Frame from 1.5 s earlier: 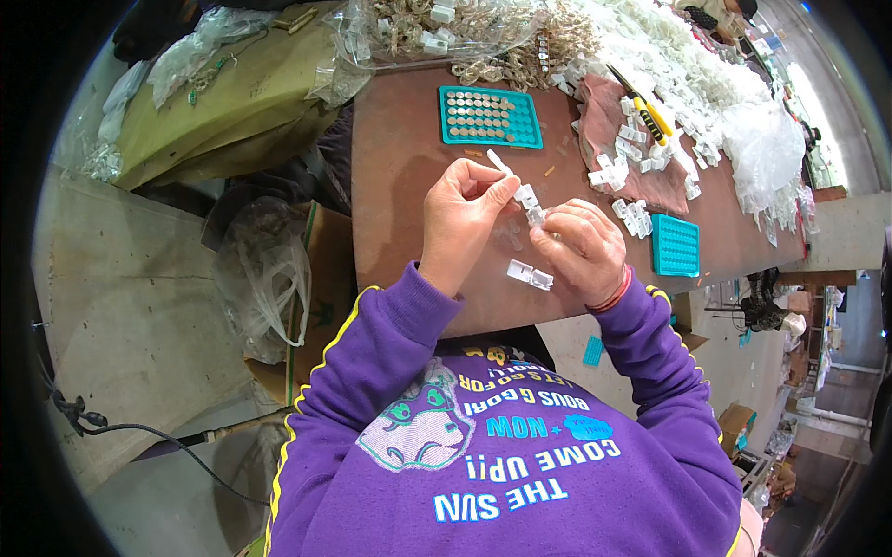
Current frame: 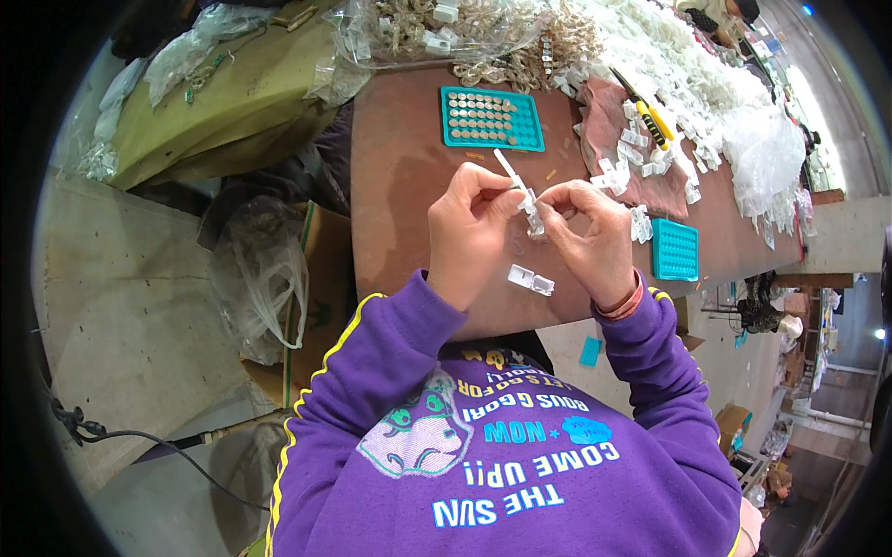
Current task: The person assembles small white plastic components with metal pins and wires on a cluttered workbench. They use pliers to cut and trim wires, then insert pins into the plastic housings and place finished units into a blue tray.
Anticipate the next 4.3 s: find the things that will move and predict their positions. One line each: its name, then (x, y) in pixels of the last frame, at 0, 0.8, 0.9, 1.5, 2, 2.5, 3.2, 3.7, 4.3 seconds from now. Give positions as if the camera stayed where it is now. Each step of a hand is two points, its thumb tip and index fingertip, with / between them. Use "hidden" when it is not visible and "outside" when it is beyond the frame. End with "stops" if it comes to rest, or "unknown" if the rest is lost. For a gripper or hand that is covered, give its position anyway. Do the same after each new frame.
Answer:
white plastic hinged housing with wire: (524, 198) (470, 163) (470, 163) (475, 158) (496, 158) (507, 168) (484, 160) (493, 162) (500, 169)
left hand: (520, 194)/(507, 189) (455, 164)/(462, 165) (456, 163)/(463, 164) (464, 162)/(469, 159) (487, 171)/(488, 165) (490, 173)/(497, 168) (468, 164)/(477, 161) (482, 168)/(483, 164) (485, 171)/(488, 171)
right hand: (546, 208)/(545, 205) (515, 144)/(521, 137) (514, 145)/(520, 142) (515, 112)/(519, 105) (508, 171)/(510, 162) (524, 172)/(517, 155) (510, 103)/(507, 96) (511, 168)/(513, 158) (515, 186)/(513, 172)

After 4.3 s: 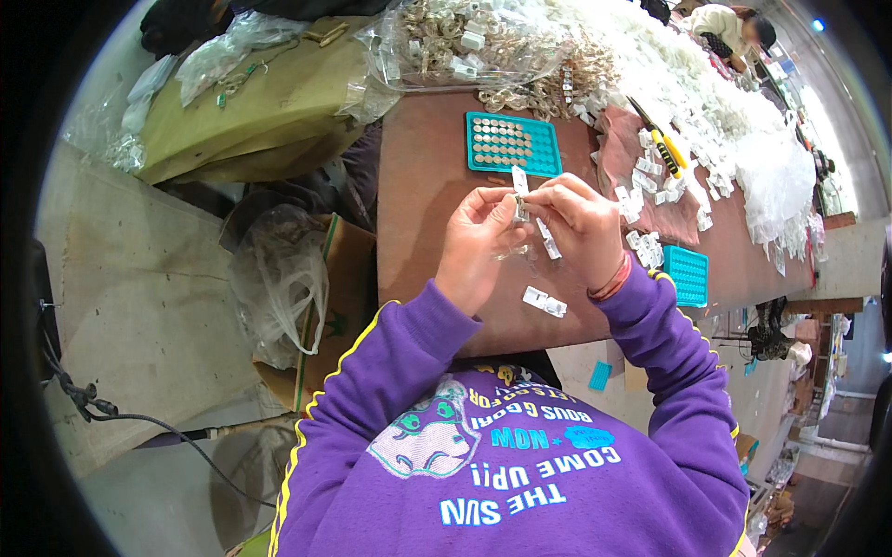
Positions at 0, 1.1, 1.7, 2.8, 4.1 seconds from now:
white plastic hinged housing with wire: (520, 195) (516, 206) (530, 218) (527, 205) (528, 208)
left hand: (506, 196)/(509, 196) (502, 197)/(523, 188) (515, 210)/(532, 202) (509, 199)/(520, 190) (511, 201)/(519, 189)
right hand: (533, 211)/(532, 198) (517, 229)/(517, 193) (542, 217)/(539, 198) (559, 207)/(557, 186) (565, 214)/(562, 206)

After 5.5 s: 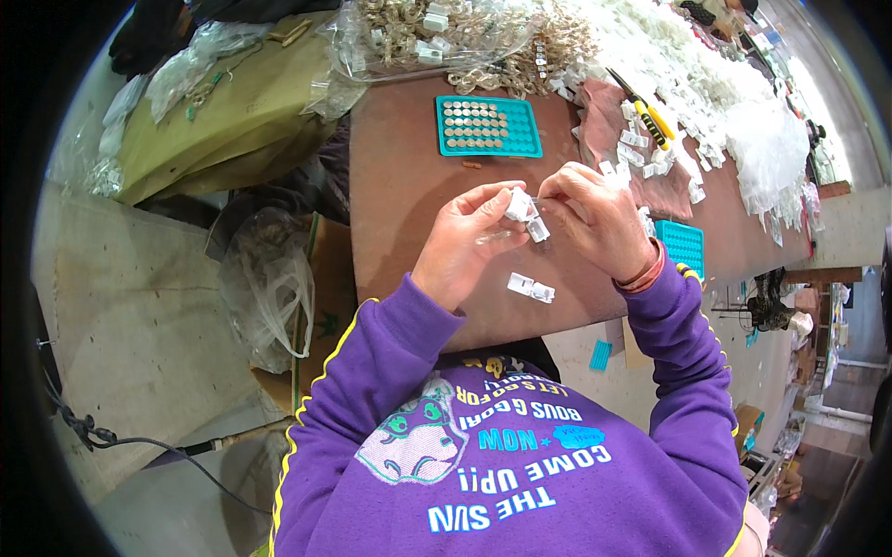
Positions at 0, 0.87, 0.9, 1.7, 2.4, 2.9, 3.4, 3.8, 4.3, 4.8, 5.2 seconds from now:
white plastic hinged housing: hidden hidden hidden hidden (620, 180) (481, 161) (471, 204) (492, 212) stops
yellow-handled pliers: (641, 107) (641, 107) (641, 107) (641, 107) (641, 107) (641, 107) (632, 108) (691, 103) (640, 248) (665, 282) (655, 278)
left hand: (502, 195)/(521, 185) (513, 203)/(527, 199) (513, 203)/(527, 199) (489, 28)/(497, 11) (611, 184)/(605, 167) (473, 167)/(479, 154) (446, 239)/(472, 228) (518, 221)/(501, 149) (610, 258)/(601, 242) (532, 60)/(516, 36) (536, 27)/outside
right hand: (547, 205)/(549, 196) (544, 213)/(548, 208) (541, 214)/(546, 209) (614, 243)/(613, 239) (635, 267)/(634, 263) (582, 237)/(585, 234) (630, 121)/(643, 114) (719, 147)/(695, 148) (647, 273)/(615, 219) (663, 286)/(661, 269) (656, 281)/(647, 260)

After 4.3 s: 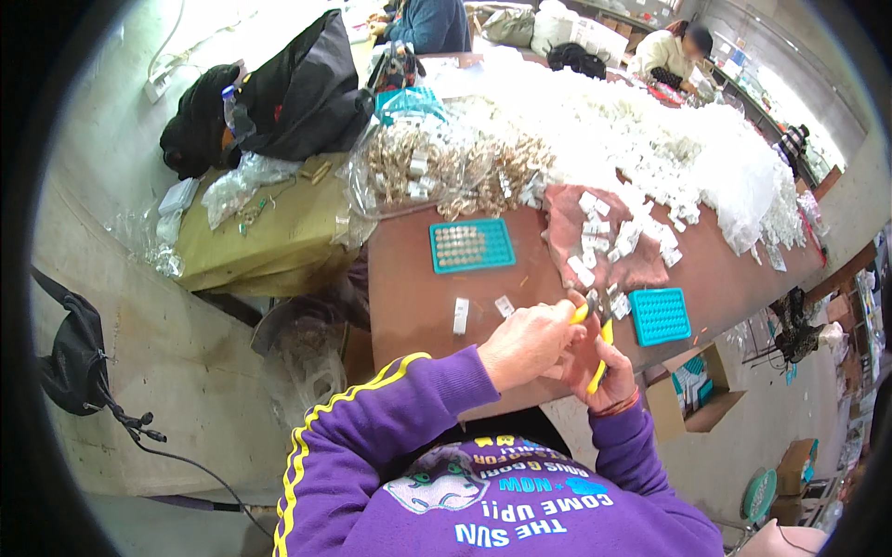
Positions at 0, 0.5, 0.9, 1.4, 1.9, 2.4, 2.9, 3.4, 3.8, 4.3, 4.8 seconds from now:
yellow-handled pliers: (595, 317) (636, 342) (624, 340) (617, 277) (574, 285) (584, 293) (602, 284) (578, 324) (608, 301) (595, 341) (596, 320)
green circuit board strip with wire coils: hidden hidden (491, 137) (509, 270) (528, 294) (534, 329) (530, 338) (532, 331) (524, 326) (525, 324) (522, 318)
left hand: (574, 332)/(566, 321) (506, 178)/(489, 160) (495, 154)/(476, 120) (484, 284)/(501, 248) (508, 306)/(517, 283) (509, 330)/(524, 314) (517, 341)/(530, 320) (515, 326)/(521, 307) (517, 328)/(529, 300) (514, 322)/(520, 301) (526, 319)/(523, 303)
right hand: (601, 336)/(573, 300) (637, 347)/(631, 333) (627, 344)/(616, 328) (600, 300)/(593, 276) (550, 309)/(556, 290) (565, 319)/(562, 294) (580, 305)/(565, 291) (557, 341)/(547, 329) (594, 327)/(587, 308) (569, 358)/(575, 333) (601, 336)/(601, 315)

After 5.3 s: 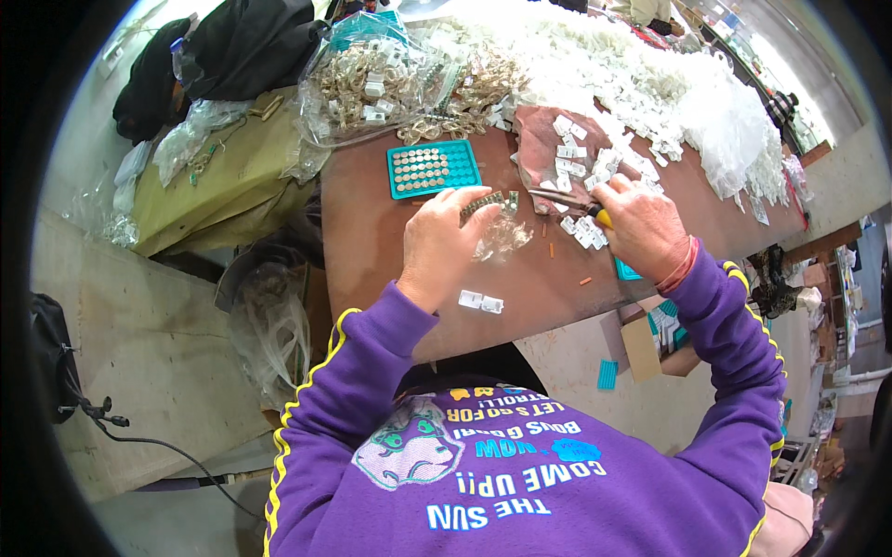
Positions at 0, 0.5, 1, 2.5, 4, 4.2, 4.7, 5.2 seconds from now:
green circuit board strip with wire coils: (493, 213) (502, 213) (500, 204) (498, 204) (496, 197) (499, 200) (501, 200) (481, 199)
left hand: (497, 208)/(486, 196) (501, 212)/(495, 196) (498, 203)/(492, 188) (498, 209)/(494, 193) (496, 201)/(495, 182) (500, 204)/(505, 184) (502, 201)/(498, 186) (490, 200)/(490, 190)
right hand: (600, 221)/(598, 200) (593, 222)/(593, 207) (592, 210)/(596, 193) (596, 206)/(595, 186) (599, 199)/(601, 181) (594, 209)/(591, 190) (592, 226)/(585, 204) (587, 217)/(587, 193)

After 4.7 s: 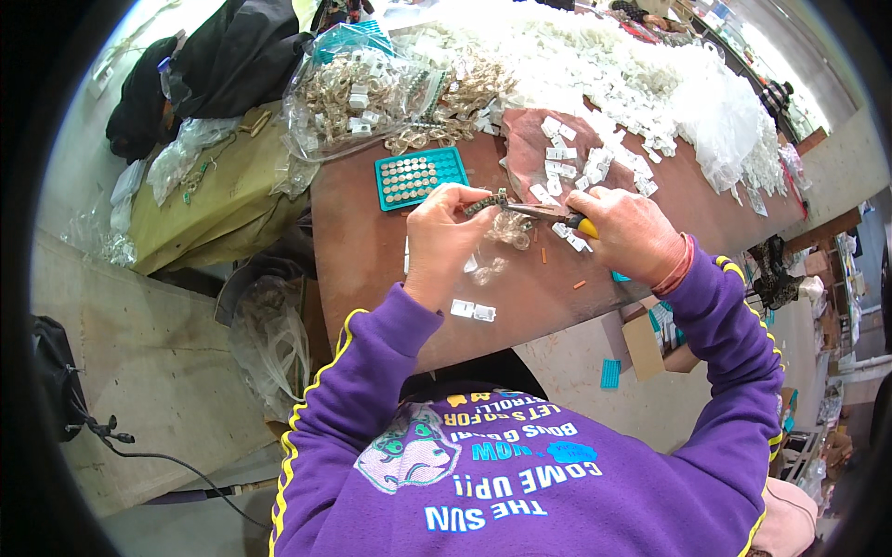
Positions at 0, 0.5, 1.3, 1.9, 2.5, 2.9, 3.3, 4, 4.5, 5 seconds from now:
yellow-handled pliers: (570, 219) (575, 205) (599, 225) (572, 225) (575, 240) (572, 243) (569, 246) (563, 282) (595, 220) (574, 221)
green circuit board strip with wire coils: (489, 207) (470, 207) (483, 206) (494, 205) (501, 217) (505, 217) (500, 221) hidden hidden hidden
left hand: (490, 208)/(486, 193) (479, 208)/(479, 197) (525, 240)/(522, 217) (489, 200)/(501, 189) (494, 214)/(506, 202) (495, 215)/(507, 202) (486, 208)/(509, 205) (485, 196)/(502, 193) (439, 201)/(431, 194) (452, 209)/(444, 195)
right hand: (582, 229)/(575, 207) (578, 221)/(577, 196) (599, 241)/(600, 218) (578, 240)/(568, 216) (571, 258)/(564, 234) (567, 260)/(561, 237) (565, 261)/(557, 238) (567, 288)/(550, 265) (601, 233)/(604, 217) (580, 237)/(575, 211)

